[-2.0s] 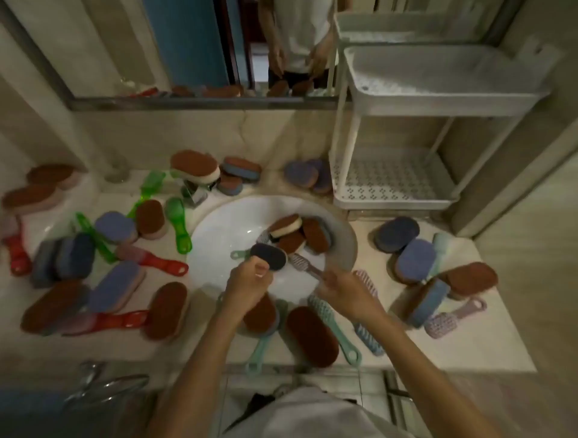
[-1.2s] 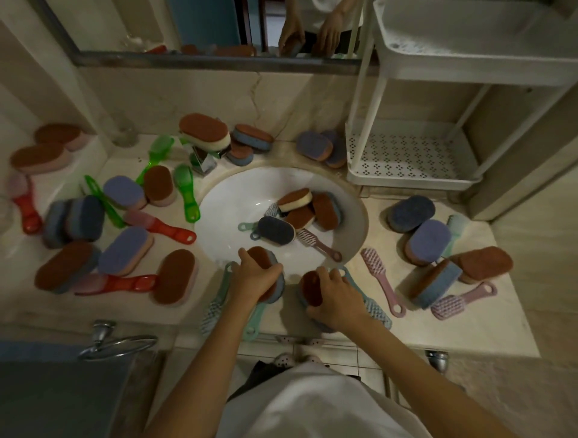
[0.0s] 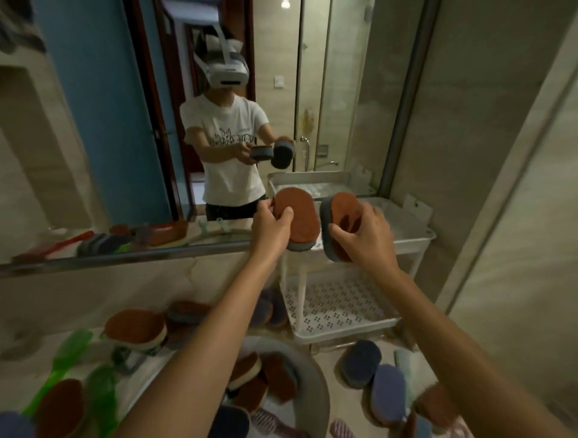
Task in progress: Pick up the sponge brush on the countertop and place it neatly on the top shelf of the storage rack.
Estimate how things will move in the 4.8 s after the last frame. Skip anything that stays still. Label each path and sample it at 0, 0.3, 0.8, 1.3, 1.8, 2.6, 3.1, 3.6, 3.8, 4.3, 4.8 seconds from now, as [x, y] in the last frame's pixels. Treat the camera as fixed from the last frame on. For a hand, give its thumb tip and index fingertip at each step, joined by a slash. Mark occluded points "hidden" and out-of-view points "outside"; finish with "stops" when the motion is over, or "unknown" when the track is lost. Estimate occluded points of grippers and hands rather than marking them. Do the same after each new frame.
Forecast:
brown and blue oval sponge: [297, 218] [323, 217] [324, 223] [312, 217] [311, 217] [310, 217] [306, 222] stops
brown and dark blue oval sponge: [341, 224] [358, 213] [359, 218] [359, 225] [340, 218] [330, 219] stops
left hand: [286, 204]/[274, 198] [312, 207]/[294, 195] [337, 243]/[334, 227] [322, 226]/[317, 215] [318, 226]/[313, 218] [319, 230]/[311, 212] [263, 216]/[265, 211] outside outside outside outside
right hand: [330, 223]/[350, 211] [349, 207]/[366, 203] [350, 214]/[362, 208] [350, 221]/[365, 208] [340, 210]/[339, 214] [327, 216]/[328, 211] [306, 205]/[295, 201] outside outside outside outside/[79, 428]

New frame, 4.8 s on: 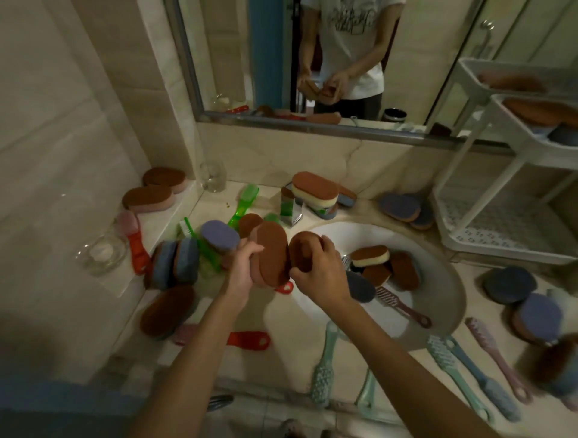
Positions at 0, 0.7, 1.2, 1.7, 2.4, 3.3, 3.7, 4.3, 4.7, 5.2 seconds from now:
brown, pink and purple oval sponge: [270, 255] [535, 91] outside outside outside outside outside outside stops
brown and pink oval sponge: [304, 251] outside outside outside outside stops
left hand: [261, 247]/[265, 240] [545, 69]/[517, 77] outside outside outside outside outside outside outside [529, 331]/[525, 341]
right hand: [291, 269]/[300, 238] [576, 108]/outside outside outside outside outside outside outside outside [565, 349]/outside

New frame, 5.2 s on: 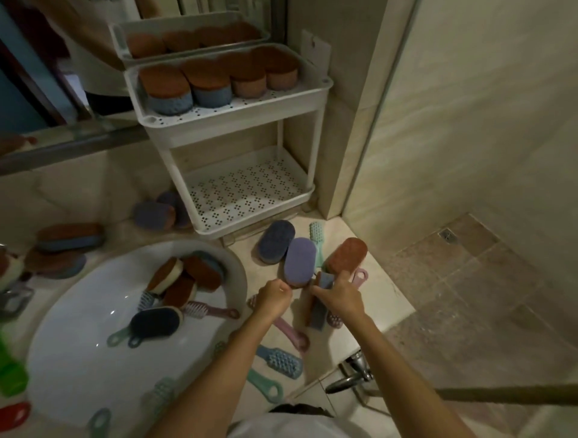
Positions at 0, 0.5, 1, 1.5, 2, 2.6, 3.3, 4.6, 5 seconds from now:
brown, pink and purple oval sponge: [299, 261] [308, 253] [304, 237] [230, 133] [117, 49] [117, 71] [248, 49] [276, 79] [276, 79]
brown and blue oval sponge: [319, 301] [344, 283] [341, 241] [281, 137] [203, 56] [185, 108] [200, 104] stops
brown and pink oval sponge: [346, 256] [346, 256] [346, 256] [346, 256] [346, 256] [346, 256] [346, 256] [346, 256] [353, 246]
left hand: [285, 287]/[288, 296] [328, 265]/[290, 241] [303, 248]/[297, 232] [233, 129]/[236, 125] [98, 28]/[106, 39] [102, 57]/[112, 73] [206, 43]/[207, 50] [255, 163]/[261, 154] [288, 259]/[274, 239]
right hand: [311, 286]/[336, 279] [349, 266]/[357, 262] [353, 225]/[355, 212] [256, 148]/[283, 119] [211, 85]/[203, 13] [215, 114]/[176, 98] [254, 71]/[249, 1] [304, 191]/[296, 170] [325, 259]/[333, 243]

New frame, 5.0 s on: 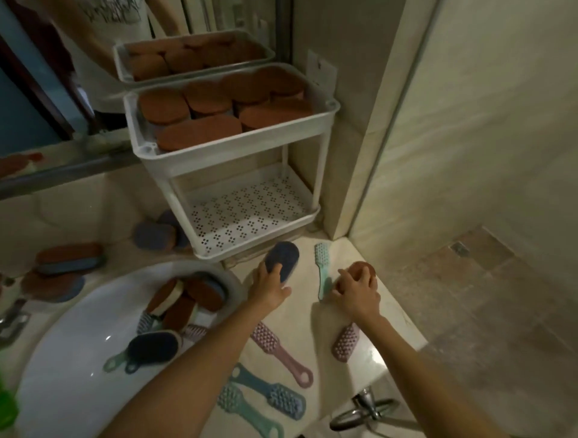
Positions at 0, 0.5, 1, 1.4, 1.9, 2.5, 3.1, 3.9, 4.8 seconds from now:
brown, blue and navy oval sponge: [281, 261] [283, 261] [257, 198] [147, 64] [160, 81] [158, 88] [157, 88] [158, 87] [155, 96]
brown and pink oval sponge: [359, 275] [347, 256] [288, 186] outside outside [166, 19] [150, 25] [176, 63] hidden
left hand: [290, 285]/[277, 263] [282, 265]/[277, 265] [265, 189]/[251, 168] [136, 30]/[124, 38] [152, 62]/[137, 75] [147, 66]/[143, 84] [147, 72]/[135, 90] [144, 69]/[147, 65] outside
right hand: [330, 286]/[339, 267] [332, 281]/[342, 251] [287, 210]/[305, 177] [223, 103]/[239, 54] [195, 55]/[214, 31] [198, 62]/[215, 40] [176, 50]/[179, 47] [195, 69]/[186, 63] [52, 420]/[41, 420]

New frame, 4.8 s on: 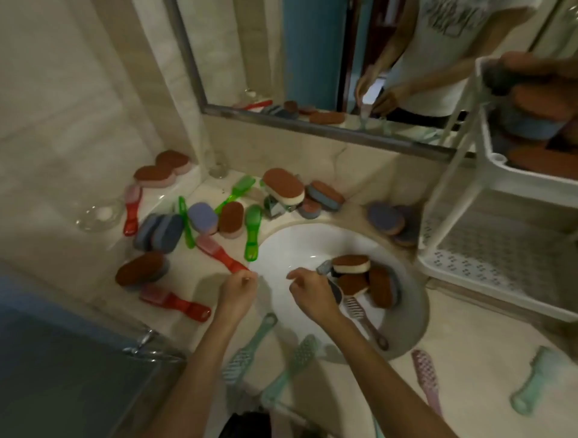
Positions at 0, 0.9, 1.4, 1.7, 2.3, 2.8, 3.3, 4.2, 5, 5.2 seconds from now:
brown and blue oval sponge: [142, 270] [124, 253] [109, 245] [110, 228] [254, 104] outside outside outside outside outside
brown and blue oval sponge: [167, 233] [167, 233] [172, 232] [168, 217] [319, 88] outside outside outside outside outside
left hand: [257, 278]/[260, 285] [148, 273]/[139, 249] [134, 261]/[124, 237] [133, 243]/[125, 233] [272, 99]/[257, 91] outside/[529, 33] outside outside outside outside
right hand: [295, 283]/[287, 277] [159, 243]/[155, 223] [157, 235]/[172, 226] [164, 221]/[169, 220] [313, 98]/[336, 87] outside outside outside outside outside

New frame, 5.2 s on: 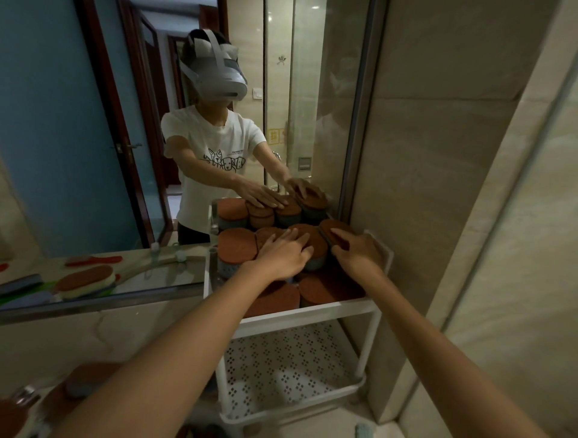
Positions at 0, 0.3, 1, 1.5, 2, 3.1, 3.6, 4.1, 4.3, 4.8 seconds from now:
brown and blue oval sponge: outside outside outside outside outside outside [26, 297] [194, 274] [193, 275] [200, 271]
brown and pink oval sponge: outside outside outside outside outside outside [78, 290] [253, 283] [252, 283] [251, 290]
left hand: [311, 245]/[308, 229] [312, 246]/[307, 230] [271, 210]/[278, 202] outside outside outside outside [180, 308]/[160, 266] [179, 312]/[160, 269] [184, 302]/[169, 263]
right hand: [333, 243]/[333, 224] [329, 248]/[331, 229] [310, 253]/[294, 229] outside outside outside [68, 329]/[96, 299] [248, 305]/[256, 262] [246, 306]/[253, 263] [248, 306]/[249, 269]

